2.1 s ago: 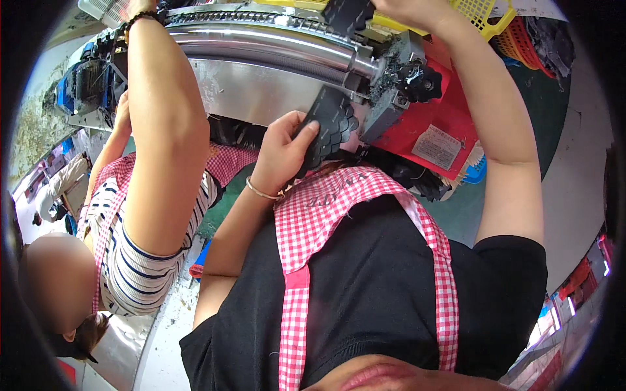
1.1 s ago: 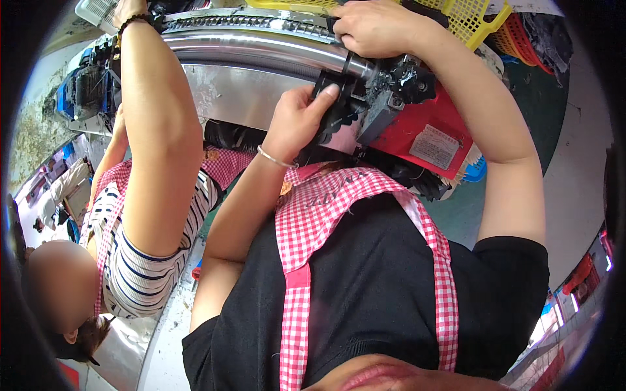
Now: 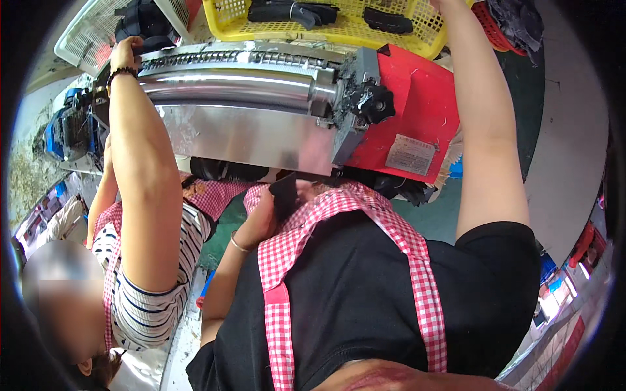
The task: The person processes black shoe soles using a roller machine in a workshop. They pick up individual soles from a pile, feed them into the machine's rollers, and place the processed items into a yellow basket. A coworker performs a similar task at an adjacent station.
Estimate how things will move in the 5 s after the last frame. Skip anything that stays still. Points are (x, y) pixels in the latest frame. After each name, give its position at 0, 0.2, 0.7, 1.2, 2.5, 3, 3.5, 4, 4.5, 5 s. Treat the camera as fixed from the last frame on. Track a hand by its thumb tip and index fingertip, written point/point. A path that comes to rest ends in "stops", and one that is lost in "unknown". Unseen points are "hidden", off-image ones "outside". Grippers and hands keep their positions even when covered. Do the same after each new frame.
stack of black scalloped sole pieces: (284, 195) (278, 188) (289, 147) (302, 104) hidden hidden hidden hidden hidden hidden
stack of black scalloped sole pieces: hidden hidden hidden hidden (289, 184) (308, 147) (322, 159) (311, 166) (316, 151) (313, 164)
bunch of black sole pieces: (374, 15) (391, 12) hidden hidden hidden hidden hidden hidden hidden hidden
left hand: (279, 180)/(305, 187) (299, 206)/(299, 192) (275, 144)/(285, 146) (297, 116)/(302, 124) (277, 192)/(280, 178) (289, 146)/(297, 124) (315, 155)/(309, 163) (303, 162)/(305, 145) (307, 131)/(295, 147) (304, 155)/(307, 161)
right hand: outside (402, 9)/outside (302, 25)/(299, 6) (308, 65)/(310, 55) outside (294, 105)/(298, 86) (329, 76)/(331, 70) (334, 20)/(315, 9) (333, 70)/(331, 70) (333, 22)/(329, 16)

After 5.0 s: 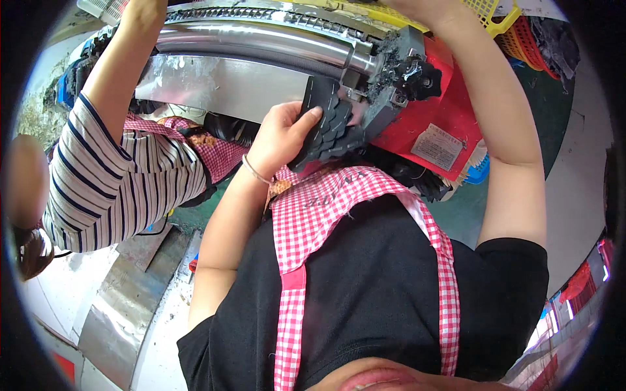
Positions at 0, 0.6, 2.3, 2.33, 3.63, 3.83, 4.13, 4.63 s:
stack of black scalloped sole pieces: (327, 125) (329, 132) (342, 91) (342, 88) hidden hidden hidden hidden
stack of black scalloped sole pieces: hidden hidden hidden hidden (305, 164) (320, 146) (347, 130) (328, 139)
bunch of black sole pieces: (349, 16) (362, 15) (343, 22) (343, 24) (435, 18) hidden hidden hidden
left hand: (318, 113)/(321, 121) (319, 120)/(319, 126) (342, 82)/(340, 101) (339, 90)/(336, 109) (290, 171)/(297, 155) (302, 156)/(312, 136) (330, 123)/(337, 93) (317, 143)/(319, 135)
right hand: outside outside (360, 39)/(371, 38) (359, 38)/(368, 35) outside (328, 62)/(325, 49) (330, 69)/(315, 55) (344, 16)/outside

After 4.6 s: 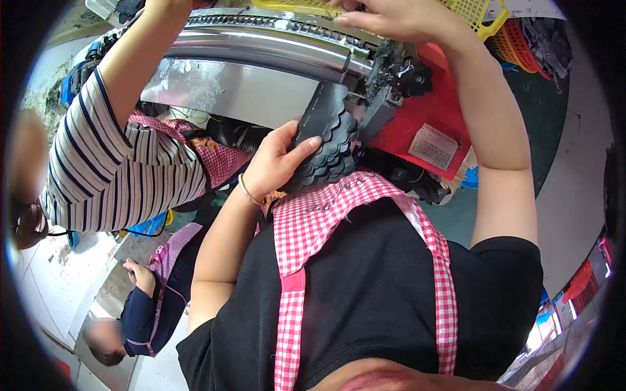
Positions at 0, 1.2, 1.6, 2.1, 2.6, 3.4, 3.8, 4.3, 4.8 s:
stack of black scalloped sole pieces: (327, 137) (342, 130) (348, 148) (346, 132) (337, 135) (349, 143) (338, 140) (335, 145) (336, 137)
left hand: (316, 140)/(318, 134) (334, 116)/(322, 125) (340, 140)/(340, 129) (340, 116)/(325, 124) (321, 124)/(315, 129) (336, 126)/(332, 128) (325, 130)/(317, 134) (335, 125)/(323, 135) (338, 118)/(329, 126)
right hand: (339, 20)/(323, 2) (358, 52)/(359, 47) (364, 39)/(360, 31) (359, 43)/(363, 42) outside (362, 52)/(364, 45) (375, 7)/(371, 3) (365, 40)/(363, 37) (359, 51)/(359, 46)

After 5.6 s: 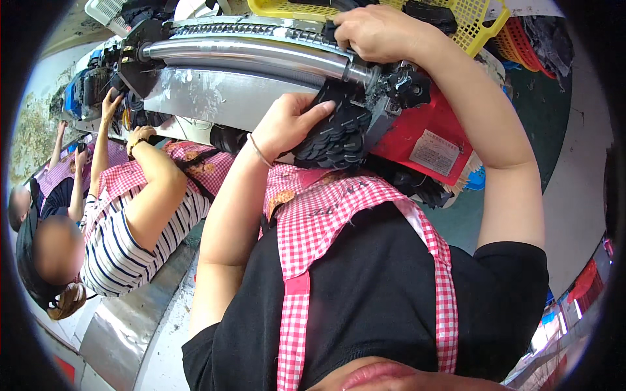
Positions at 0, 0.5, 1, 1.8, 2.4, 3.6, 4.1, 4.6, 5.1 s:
stack of black scalloped sole pieces: (335, 129) (339, 151) (325, 130) (333, 135) (329, 143) (331, 135) (329, 141) (330, 137) (337, 127)
bunch of black sole pieces: hidden hidden hidden hidden (354, 19) (335, 26) (346, 19) (333, 35) (336, 17)
left hand: (329, 115)/(326, 120) (326, 149)/(333, 135) (310, 122)/(313, 125) (328, 121)/(327, 130) (323, 134)/(327, 132) (321, 113)/(315, 130) (317, 130)/(324, 131) (328, 111)/(333, 123) (321, 107)/(320, 125)
right hand: (348, 42)/(351, 42) outside outside (338, 50)/(337, 44) (364, 6)/outside (350, 42)/(352, 39) (358, 1)/outside (350, 48)/(353, 45) (353, 14)/(355, 14)

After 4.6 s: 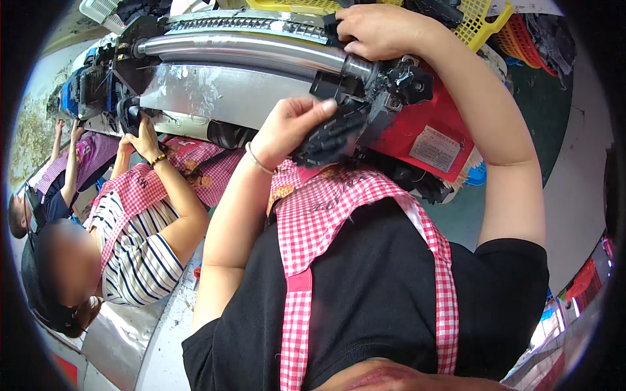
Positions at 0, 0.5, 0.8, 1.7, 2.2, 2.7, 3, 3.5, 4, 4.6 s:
stack of black scalloped sole pieces: (333, 135) (339, 123) (335, 151) (334, 113) (333, 120) (319, 130) (336, 100) hidden hidden hidden
bunch of black sole pieces: (335, 29) (340, 11) (351, 26) hidden hidden (355, 11) (379, 7) (406, 5) (425, 4) hidden
left hand: (330, 108)/(335, 120) (323, 103)/(321, 121) (330, 142)/(330, 140) (321, 97)/(316, 119) (323, 109)/(320, 124) (316, 130)/(319, 133) (331, 93)/(331, 106) (318, 158)/(312, 135) (306, 166)/(305, 148) (321, 108)/(325, 84)
right hand: (353, 43)/(356, 39) (357, 8)/(359, 8) (361, 12)/(363, 7) (342, 39)/(347, 36) (355, 8)/(348, 7) outside (352, 36)/(352, 33) outside outside (321, 55)/(323, 46)

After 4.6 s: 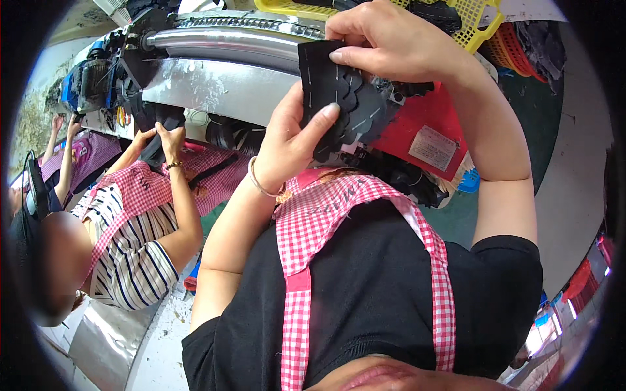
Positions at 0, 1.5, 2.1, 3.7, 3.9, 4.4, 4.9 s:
stack of black scalloped sole pieces: (340, 98) (328, 130) (332, 114) (331, 130) (339, 114) (334, 103) hidden
left hand: (334, 105)/(337, 85) (321, 124)/(325, 112) (325, 104)/(326, 111) (327, 128)/(330, 135) (337, 107)/(334, 115) (330, 95)/(334, 110) (311, 154)/(302, 138)
right hand: (340, 56)/(340, 49) (351, 16)/(351, 9) (347, 43)/(347, 38) (372, 0)/outside (354, 42)/(353, 40) (353, 20)/(345, 19) outside

